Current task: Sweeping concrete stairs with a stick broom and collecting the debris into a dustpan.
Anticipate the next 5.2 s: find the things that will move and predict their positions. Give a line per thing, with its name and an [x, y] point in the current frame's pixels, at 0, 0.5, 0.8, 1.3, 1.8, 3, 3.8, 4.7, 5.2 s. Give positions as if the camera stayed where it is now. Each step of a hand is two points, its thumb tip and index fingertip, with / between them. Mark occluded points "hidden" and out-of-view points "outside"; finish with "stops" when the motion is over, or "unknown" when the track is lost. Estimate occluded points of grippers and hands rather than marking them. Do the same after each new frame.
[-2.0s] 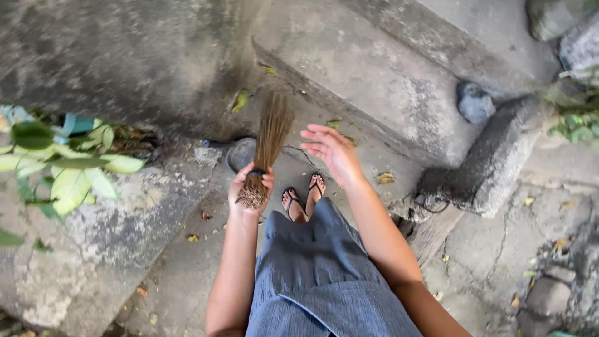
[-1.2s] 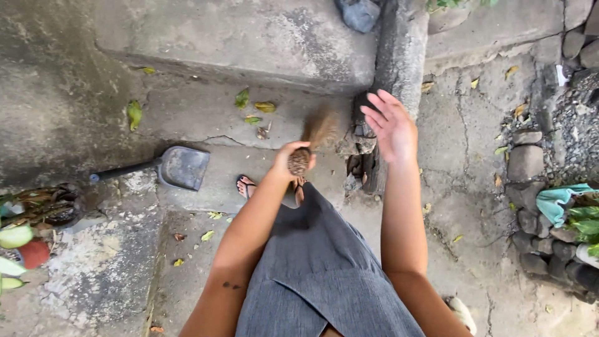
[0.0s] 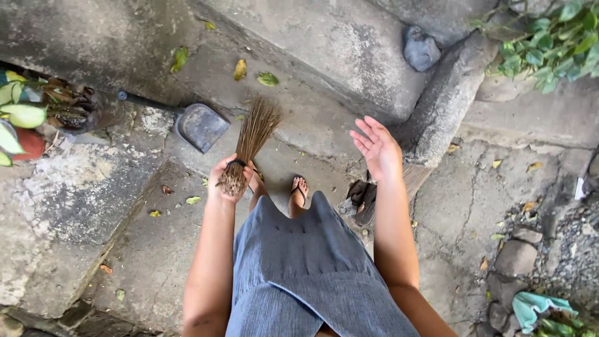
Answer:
stick broom: [248, 145] [204, 101] [154, 107] [157, 94] [234, 99] [139, 12] [146, 30] [165, 39] [146, 82]
left hand: [237, 154]/[247, 161] [195, 112]/[207, 116] [147, 120]/[163, 126] [153, 96]/[167, 106] [229, 99]/[231, 105] [139, 25]/[153, 28] [145, 44]/[155, 49] [167, 45]/[177, 56] [137, 92]/[149, 96]
right hand: [375, 128]/[368, 118] [300, 97]/[293, 90] [246, 71]/[240, 65] [234, 55]/[229, 48] [264, 64]/[259, 55] outside outside outside [216, 6]/[208, 5]

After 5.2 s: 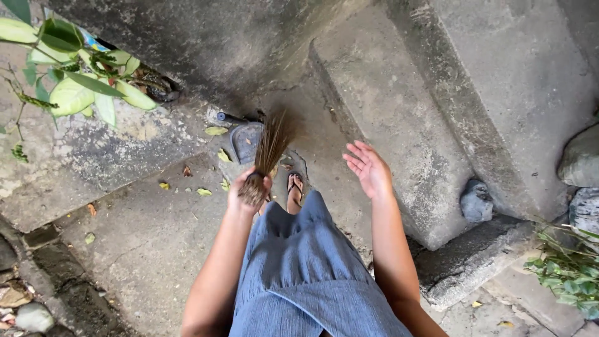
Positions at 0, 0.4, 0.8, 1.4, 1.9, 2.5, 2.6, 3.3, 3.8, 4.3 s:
stick broom: [266, 159] [218, 207] [164, 202] [137, 188] [150, 189] [140, 224] [135, 225] [138, 206] [236, 190] [225, 230]
black long-handled dustpan: [245, 140] [245, 140] [245, 140] [236, 137] [239, 140] [240, 164] [239, 174] [235, 215] [254, 203] [261, 221]
left hand: [254, 165]/[261, 171] [209, 212]/[218, 215] [153, 212]/[166, 211] [126, 198]/[138, 200] [139, 193]/[149, 195] [125, 232]/[134, 233] [121, 232]/[129, 234] [117, 229]/[129, 204] [221, 206]/[231, 185] [202, 252]/[221, 226]
right hand: [364, 149]/[357, 142] [306, 142]/[301, 139] [239, 136]/[239, 135] [198, 125]/[201, 107] [210, 138]/[208, 120] [220, 191]/[221, 186] [222, 203]/[226, 200] [216, 274]/[215, 279] [240, 272]/[239, 277] [265, 289]/[263, 292]

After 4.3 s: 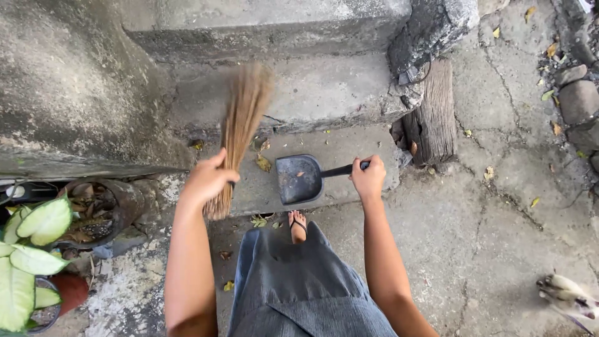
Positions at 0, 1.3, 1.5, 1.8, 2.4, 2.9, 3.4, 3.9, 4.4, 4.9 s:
stick broom: [238, 140] [277, 204] [230, 227] [174, 291] outside outside outside outside outside outside
black long-handled dustpan: [302, 179] [313, 176] [298, 180] [270, 203] [217, 259] outside outside outside outside outside
left hand: [250, 182]/[235, 151] [269, 237]/[265, 211] [216, 264]/[212, 237] [175, 333]/[187, 317] outside outside outside outside outside outside
right hand: [358, 159]/[362, 165] [360, 169]/[363, 173] [346, 186]/[349, 189] [302, 229]/[306, 229] [225, 293]/[233, 285] outside outside outside outside outside

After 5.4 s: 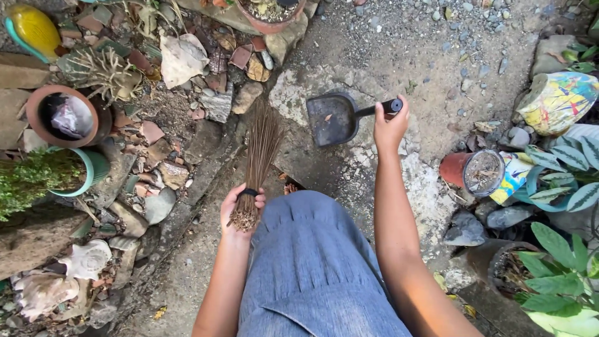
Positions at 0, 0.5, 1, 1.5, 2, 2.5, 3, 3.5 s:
stick broom: [257, 168] [257, 156] [224, 215] [226, 202] [253, 176] [225, 227] [215, 248] [210, 247]
black long-handled dustpan: [335, 118] [335, 127] [285, 125] [291, 102] [299, 94] [256, 160] [238, 177] [274, 138]
left hand: [244, 184]/[255, 187] [246, 172]/[257, 173] [208, 233]/[221, 230] [211, 220]/[226, 217] [232, 202]/[252, 198] [210, 249]/[224, 245] [202, 270]/[217, 263] [199, 262]/[214, 258]
right hand: [379, 104]/[400, 96] [381, 115]/[393, 108] [335, 97]/[345, 87] [331, 60]/[340, 45] [321, 53]/[330, 45] [272, 125]/[276, 115] [251, 147]/[255, 138] [314, 97]/[320, 86]

